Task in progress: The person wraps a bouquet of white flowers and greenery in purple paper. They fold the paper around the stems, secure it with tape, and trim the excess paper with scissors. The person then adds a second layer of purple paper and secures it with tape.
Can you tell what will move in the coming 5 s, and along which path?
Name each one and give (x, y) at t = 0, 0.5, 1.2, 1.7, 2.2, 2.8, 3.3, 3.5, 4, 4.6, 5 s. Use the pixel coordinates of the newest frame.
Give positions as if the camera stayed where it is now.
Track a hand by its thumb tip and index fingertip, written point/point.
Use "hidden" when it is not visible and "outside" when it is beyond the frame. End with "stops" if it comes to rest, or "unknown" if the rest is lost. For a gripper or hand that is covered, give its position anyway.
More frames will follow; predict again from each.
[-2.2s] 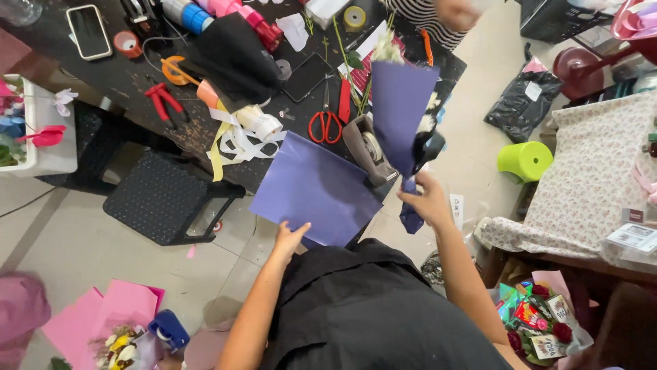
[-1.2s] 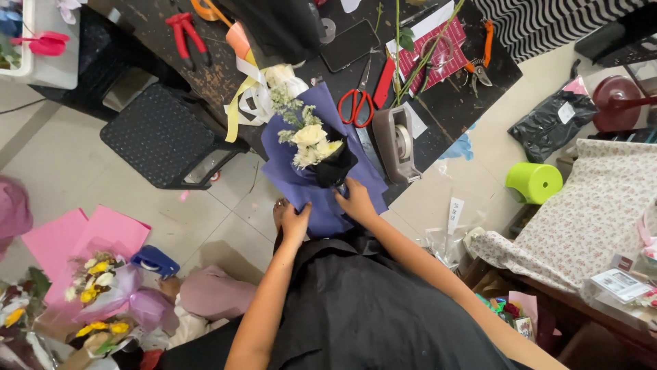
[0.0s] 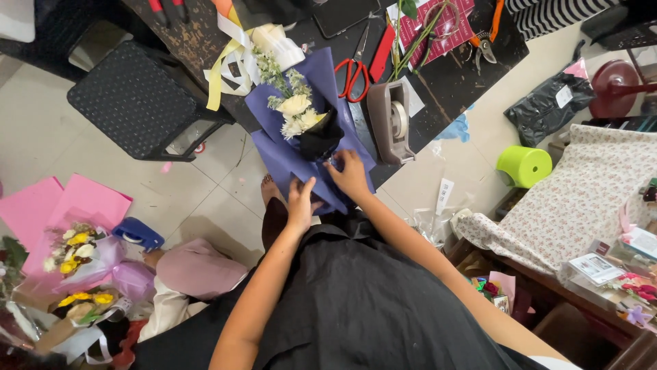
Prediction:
white flower bouquet in purple and black wrap: (303, 118) (305, 120) (308, 126) (305, 115) (310, 107) (315, 113) (318, 117) (321, 113) (320, 108) (321, 99) (321, 96)
purple wrapping paper sheet: (298, 173) (302, 172) (305, 174) (302, 175) (301, 168) (298, 160) (296, 160) (297, 160) (300, 154) stops
left hand: (316, 174)/(303, 171) (315, 178)/(306, 170) (320, 173)/(314, 171) (318, 173)/(319, 167) (319, 164)/(319, 160) (322, 165)/(314, 170) (325, 173)/(325, 174) (332, 173)/(330, 173) (326, 162)/(326, 162) (328, 153)/(327, 157) (327, 156)/(316, 152)
right hand: (325, 164)/(336, 157) (317, 191)/(329, 170) (332, 173)/(334, 164) (332, 167)/(337, 160) (332, 169)/(336, 162) (332, 173)/(335, 164) (333, 173)/(329, 167) (335, 169)/(334, 162) (331, 169)/(341, 170) (339, 193)/(346, 177) (338, 193)/(344, 175)

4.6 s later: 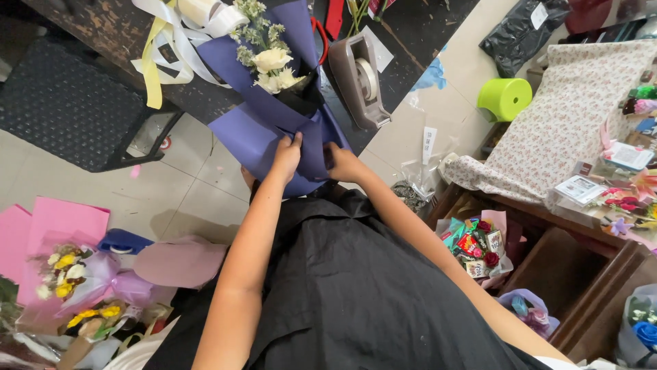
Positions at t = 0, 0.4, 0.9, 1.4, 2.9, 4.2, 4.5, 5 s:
white flower bouquet in purple and black wrap: (277, 72) (277, 68) (280, 73) (282, 80) (283, 76) outside outside (377, 27)
purple wrapping paper sheet: (272, 142) (272, 138) (270, 136) (268, 140) (270, 142) (343, 131) (343, 130) (354, 156)
left hand: (298, 131)/(298, 135) (297, 135)/(285, 132) (300, 139)/(297, 142) (299, 147)/(296, 143) (312, 152)/(315, 145) (332, 132)/(342, 108) (335, 122)/(341, 95) (373, 148)/(389, 128)
right hand: (318, 172)/(322, 153) (318, 172)/(320, 151) (304, 141)/(309, 131) (305, 146)/(311, 144) (314, 149)/(306, 144) (394, 161)/(396, 154) (392, 149)/(396, 152) (393, 145)/(408, 145)

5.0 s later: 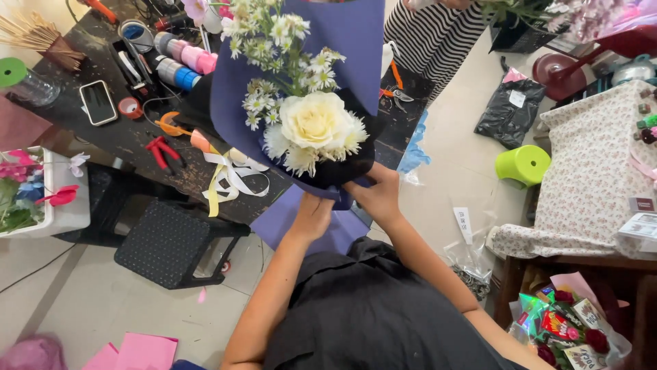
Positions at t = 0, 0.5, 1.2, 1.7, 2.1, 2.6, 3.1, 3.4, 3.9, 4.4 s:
white flower bouquet in purple and black wrap: (308, 118) (300, 181) (265, 128) (286, 131) (291, 115) (278, 124) (261, 120) (237, 129) (233, 129) (273, 107)
purple wrapping paper sheet: (320, 192) (310, 247) (307, 188) (297, 191) (283, 187) (277, 183) (284, 183) (275, 197) (271, 202) (262, 180)
left hand: (332, 185)/(344, 174) (343, 178)/(336, 180) (353, 172)/(327, 164) (330, 175)/(317, 176) (317, 187)/(311, 189) (315, 183)/(312, 189) (337, 170)/(316, 171) (322, 144)/(296, 161) (321, 171)/(322, 190) (313, 169)/(304, 177)
right hand: (342, 178)/(350, 174) (344, 184)/(355, 190) (337, 176)/(333, 181) (318, 188)/(315, 177) (312, 202)/(295, 203) (289, 202)/(290, 203) (355, 151)/(346, 150) (321, 177)/(322, 173) (334, 176)/(331, 175) (292, 206)/(284, 206)

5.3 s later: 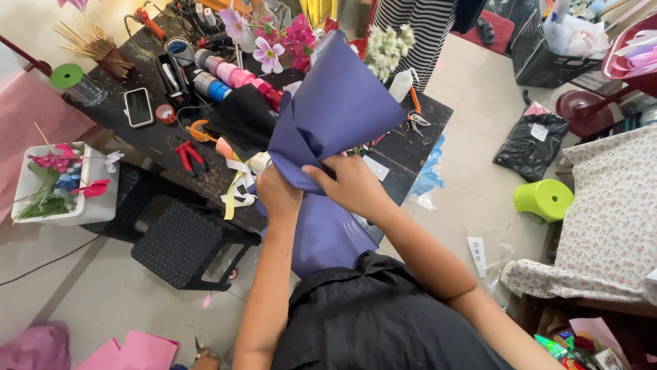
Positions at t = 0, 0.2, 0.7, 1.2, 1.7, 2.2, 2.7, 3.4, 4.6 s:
white flower bouquet in purple and black wrap: (339, 111) (346, 117) (336, 120) (309, 125) (309, 118) (323, 107) (278, 128) (221, 153) (170, 173)
purple wrapping paper sheet: (294, 152) (296, 154) (300, 161) (286, 186) (297, 186) (290, 153) (270, 197) (265, 219) (244, 219)
left hand: (294, 173)/(289, 172) (288, 167)/(283, 160) (298, 184)/(294, 174) (312, 182)/(317, 172) (317, 190)/(320, 186) (295, 214)/(297, 216) (318, 192)/(319, 203) (319, 176)/(320, 196) (285, 178)/(288, 196)
right hand: (306, 168)/(328, 184) (312, 178)/(331, 195) (309, 192)/(327, 204) (319, 231)/(316, 202) (288, 211)/(300, 182) (284, 168)/(290, 173) (320, 222)/(321, 176) (336, 168)/(335, 155) (324, 216)/(314, 209)

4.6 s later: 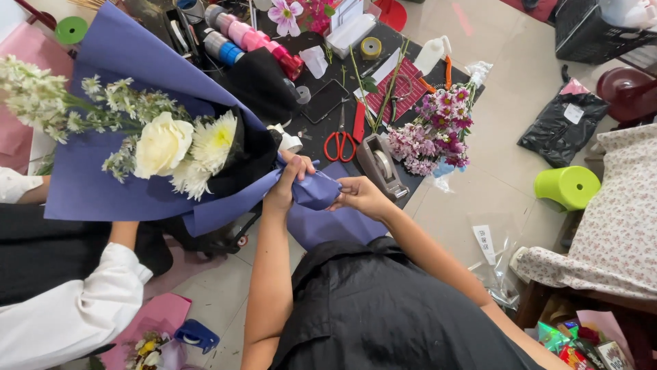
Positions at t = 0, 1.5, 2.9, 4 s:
white flower bouquet in purple and black wrap: (174, 146) (261, 98) (273, 106) (187, 163)
purple wrapping paper sheet: (251, 197) (273, 177) (209, 160) (246, 206)
left hand: (296, 157)/(298, 176) (310, 164)/(306, 182) (302, 194)/(295, 208) (288, 169)/(277, 186)
right hand: (334, 197)/(325, 189) (296, 200)/(293, 190) (263, 176)/(247, 196) (265, 156)/(253, 129)

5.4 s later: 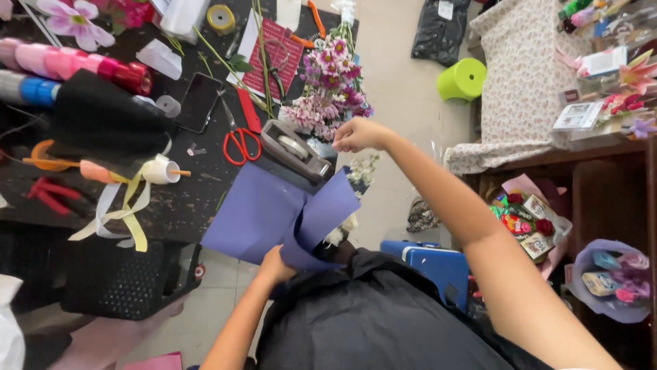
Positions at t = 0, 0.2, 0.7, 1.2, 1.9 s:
white flower bouquet in purple and black wrap: (331, 214) (366, 203) (369, 147) (365, 146) (361, 135)
purple wrapping paper sheet: (303, 250) (346, 221) (353, 177) (348, 179) (342, 173)
strip of clear tape: (330, 152) (338, 164) (347, 200) (358, 203) (367, 185)
left hand: (296, 265)/(295, 254) (331, 242)/(326, 233) (358, 199)/(344, 195) (354, 202)/(346, 197) (365, 188)/(357, 197)
right hand: (336, 146)/(335, 145) (344, 158)/(344, 158) (354, 209)/(355, 208) (366, 207)/(362, 206) (371, 187)/(364, 187)

